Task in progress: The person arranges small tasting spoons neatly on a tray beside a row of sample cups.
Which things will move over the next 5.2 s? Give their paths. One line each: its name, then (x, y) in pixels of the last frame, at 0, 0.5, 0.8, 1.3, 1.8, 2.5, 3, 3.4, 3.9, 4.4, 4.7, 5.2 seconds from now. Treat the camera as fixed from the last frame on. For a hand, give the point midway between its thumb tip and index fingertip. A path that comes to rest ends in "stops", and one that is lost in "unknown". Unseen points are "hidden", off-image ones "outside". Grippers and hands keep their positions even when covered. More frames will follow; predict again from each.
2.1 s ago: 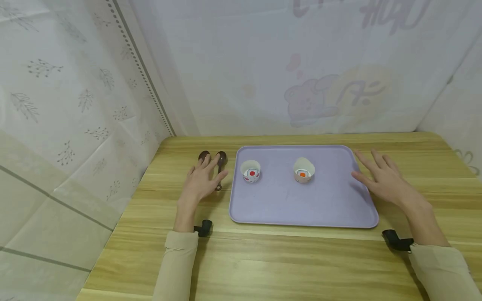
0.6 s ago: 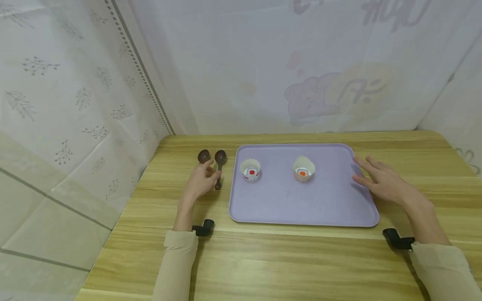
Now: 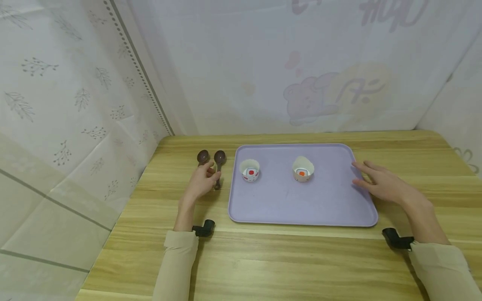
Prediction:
dark brown plastic spoon: (219, 167) (219, 167) (219, 167) (219, 167) (219, 167) (220, 169) (219, 168) (218, 166) (219, 164) (221, 161) (223, 159) (226, 157)
left hand: (210, 168) (211, 168) (211, 169) (212, 172) (212, 174) (212, 175) (211, 174) (212, 171) (214, 168) (216, 167) (218, 165) (221, 162)

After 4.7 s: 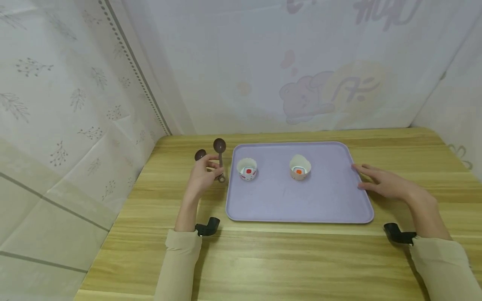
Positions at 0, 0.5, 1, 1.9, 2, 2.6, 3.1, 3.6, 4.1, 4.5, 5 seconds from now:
dark brown plastic spoon: (221, 158) (223, 156) (225, 155) (230, 151) (230, 151) (236, 151) (242, 151) (246, 152) (251, 153) (254, 153) (258, 154)
left hand: (216, 164) (218, 161) (221, 159) (225, 156) (226, 156) (231, 157) (237, 156) (242, 157) (248, 158) (250, 160) (255, 161)

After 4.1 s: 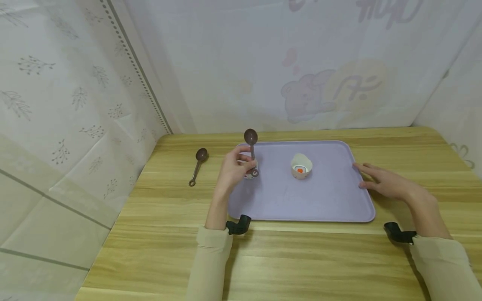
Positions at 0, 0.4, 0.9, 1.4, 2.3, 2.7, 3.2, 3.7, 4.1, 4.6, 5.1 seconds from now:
dark brown plastic spoon: (252, 151) (255, 152) (259, 153) (264, 154) (272, 158) (274, 159) (276, 161) (277, 164) (277, 166) (278, 168) (278, 170)
left hand: (249, 157) (251, 158) (256, 160) (260, 160) (268, 164) (269, 164) (271, 166) (272, 169) (273, 171) stops

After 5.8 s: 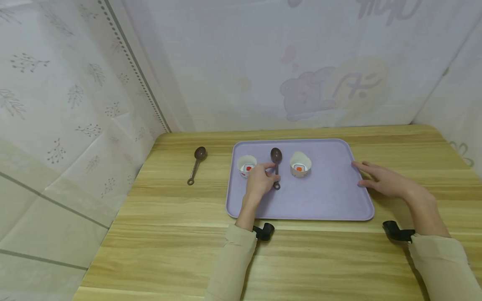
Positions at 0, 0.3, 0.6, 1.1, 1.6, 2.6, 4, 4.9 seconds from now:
left hand: (272, 172) (271, 171) (271, 171) (270, 170) (271, 166) (278, 161) (272, 158) (262, 155)

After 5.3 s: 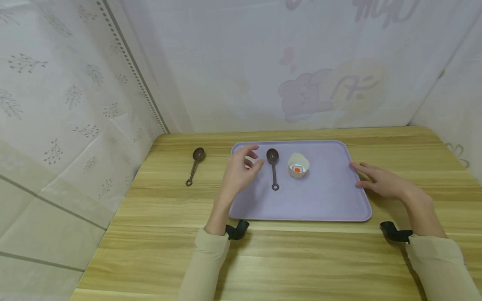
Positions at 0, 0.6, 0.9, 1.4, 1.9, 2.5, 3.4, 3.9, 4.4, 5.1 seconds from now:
left hand: (256, 155) (243, 153) (236, 153) (228, 152) (219, 151) (211, 152) (198, 155) (193, 156) (190, 157) (186, 159)

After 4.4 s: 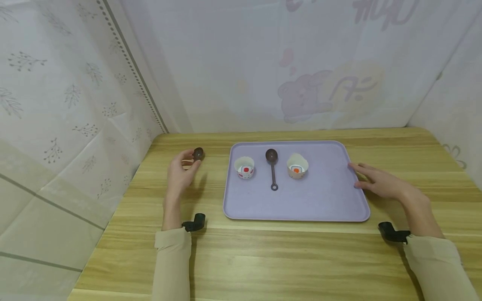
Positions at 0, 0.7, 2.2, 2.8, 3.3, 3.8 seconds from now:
left hand: (189, 157) (185, 159) (183, 164) (186, 166) stops

